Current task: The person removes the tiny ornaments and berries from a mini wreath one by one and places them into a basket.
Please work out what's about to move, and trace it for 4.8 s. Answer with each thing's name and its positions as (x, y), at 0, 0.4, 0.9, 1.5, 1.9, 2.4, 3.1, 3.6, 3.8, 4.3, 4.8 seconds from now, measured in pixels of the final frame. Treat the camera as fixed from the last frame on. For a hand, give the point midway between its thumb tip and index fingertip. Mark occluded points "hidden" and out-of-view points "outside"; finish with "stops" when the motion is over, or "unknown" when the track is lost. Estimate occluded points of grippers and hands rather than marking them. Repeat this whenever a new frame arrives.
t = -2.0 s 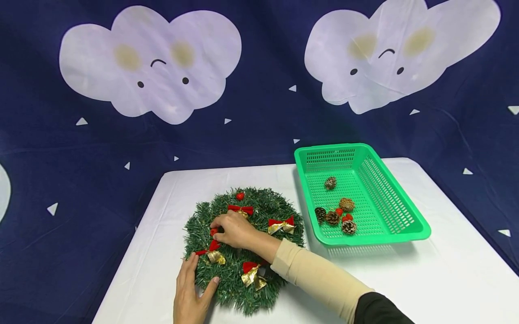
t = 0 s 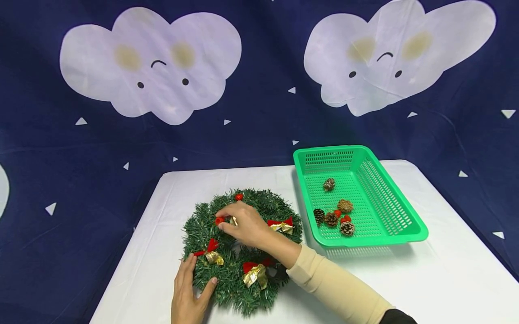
small red berry ornament: (220, 221) (236, 209) (262, 200) (290, 194) (305, 192) (316, 191) (330, 194) (340, 202) (342, 206) (342, 217) (342, 217)
right hand: (217, 221) (235, 211) (261, 201) (289, 194) (303, 192) (315, 190) (330, 195) (340, 203) (343, 207) (347, 211) (336, 200)

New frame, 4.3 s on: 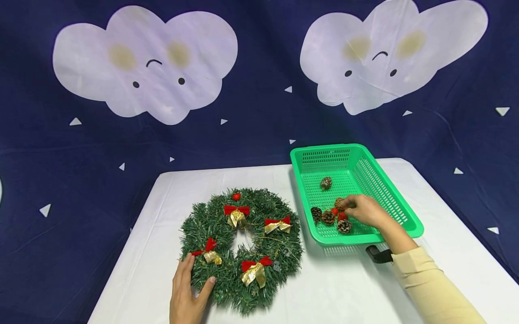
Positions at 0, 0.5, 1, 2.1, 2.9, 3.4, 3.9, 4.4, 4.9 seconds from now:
right hand: (344, 209) (333, 198) (302, 194) (254, 196) (243, 195) (238, 193) (236, 193) stops

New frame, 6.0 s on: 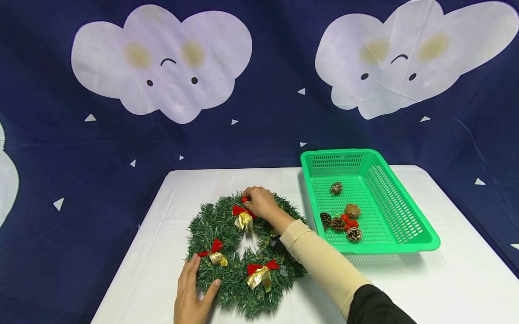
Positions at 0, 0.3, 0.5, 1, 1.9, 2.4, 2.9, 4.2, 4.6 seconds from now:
small red berry ornament: (244, 200) (244, 199) (244, 199) (241, 196) (240, 201) (241, 200) (242, 196) (268, 197) (282, 196)
right hand: (244, 200) (243, 199) (243, 199) (241, 196) (240, 201) (240, 201) (242, 197) (269, 197) (282, 196)

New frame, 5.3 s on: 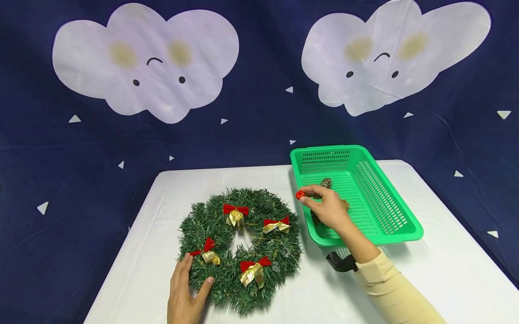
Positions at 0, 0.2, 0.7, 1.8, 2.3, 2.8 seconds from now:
small red berry ornament: (300, 194) (307, 196) (320, 196) (335, 201) (335, 209) (335, 213)
right hand: (299, 195) (307, 195) (321, 196) (336, 201) (338, 203) (339, 195)

